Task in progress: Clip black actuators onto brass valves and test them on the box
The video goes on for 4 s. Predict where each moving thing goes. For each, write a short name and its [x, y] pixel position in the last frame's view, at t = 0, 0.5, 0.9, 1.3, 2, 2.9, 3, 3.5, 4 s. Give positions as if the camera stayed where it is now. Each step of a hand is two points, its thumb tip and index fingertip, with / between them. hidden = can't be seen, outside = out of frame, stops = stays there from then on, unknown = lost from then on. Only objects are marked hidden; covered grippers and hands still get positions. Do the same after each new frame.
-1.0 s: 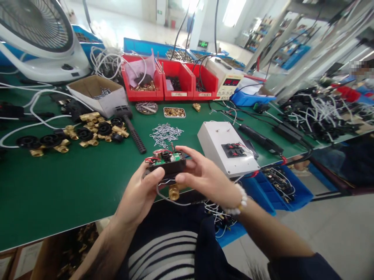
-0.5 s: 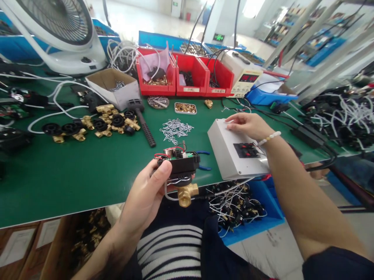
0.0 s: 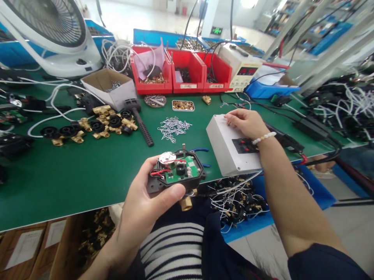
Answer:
black actuator with brass valve attached: [178, 174] [180, 179] [180, 182] [182, 181] [176, 170] [173, 169] [172, 167] [170, 170] [165, 172]
left hand: [185, 179]/[171, 157] [195, 187]/[173, 162] [198, 193]/[173, 163] [201, 194]/[177, 163] [162, 159]/[176, 155] [157, 161]/[169, 153] [157, 161]/[165, 152] [154, 161]/[174, 158] [148, 161]/[172, 161]
right hand: [225, 117]/[224, 120] [225, 117]/[224, 120] [225, 117]/[225, 120] [224, 113]/[229, 123] [224, 113]/[229, 123] [228, 114]/[229, 123] [227, 113]/[229, 123] [227, 106]/[230, 124] [226, 109]/[226, 121]

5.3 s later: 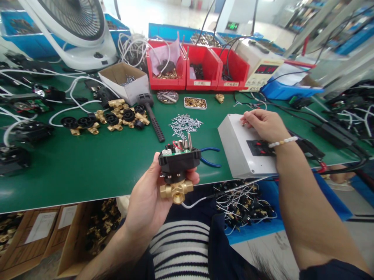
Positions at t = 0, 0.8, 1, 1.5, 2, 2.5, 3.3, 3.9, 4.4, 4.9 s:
black actuator with brass valve attached: [178, 168] [149, 174] [147, 177] [148, 177] [179, 167] [185, 165] [187, 165] [188, 167] [184, 168] [184, 166]
left hand: [159, 155]/[182, 157] [159, 149]/[173, 160] [160, 149]/[173, 163] [162, 156]/[178, 161] [157, 155]/[191, 155] [170, 157]/[173, 147] [175, 154]/[182, 151] [176, 157]/[183, 150] [170, 155]/[181, 153] [168, 153]/[186, 154]
right hand: [242, 114]/[241, 121] [241, 119]/[242, 121] [242, 119]/[243, 121] [241, 120]/[242, 122] [238, 122]/[239, 122] [239, 119]/[240, 121] [240, 118]/[239, 121] [239, 124]/[237, 119] [212, 211]/[203, 198] [208, 203]/[202, 199]

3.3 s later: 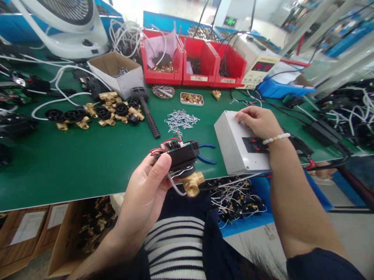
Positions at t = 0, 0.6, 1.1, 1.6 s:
right hand: [236, 115]/[235, 118] [235, 121]/[233, 116] [207, 207]/[198, 194] [203, 199]/[197, 195]

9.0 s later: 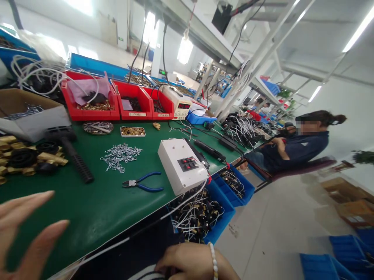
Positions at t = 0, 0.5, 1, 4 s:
right hand: outside/[154, 278] [178, 137]/[176, 131] [171, 140]/[173, 147] [172, 142]/[172, 149]

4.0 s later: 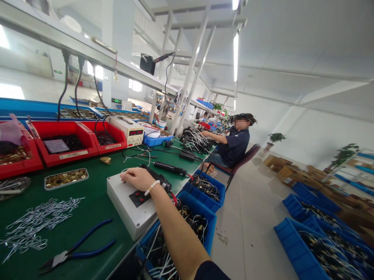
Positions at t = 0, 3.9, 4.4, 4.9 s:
right hand: [118, 176]/[121, 183] [118, 183]/[120, 182] [116, 179]/[119, 178] [112, 169]/[123, 179]

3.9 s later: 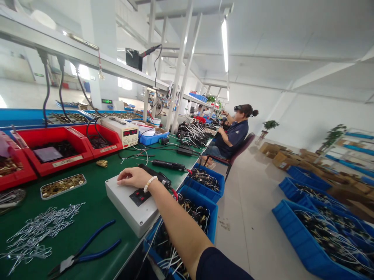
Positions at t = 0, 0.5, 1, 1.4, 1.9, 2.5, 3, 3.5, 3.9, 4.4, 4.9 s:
right hand: [116, 186]/[118, 184] [113, 182]/[116, 181] [108, 172]/[120, 181] [126, 170]/[126, 170] outside outside outside outside outside outside outside

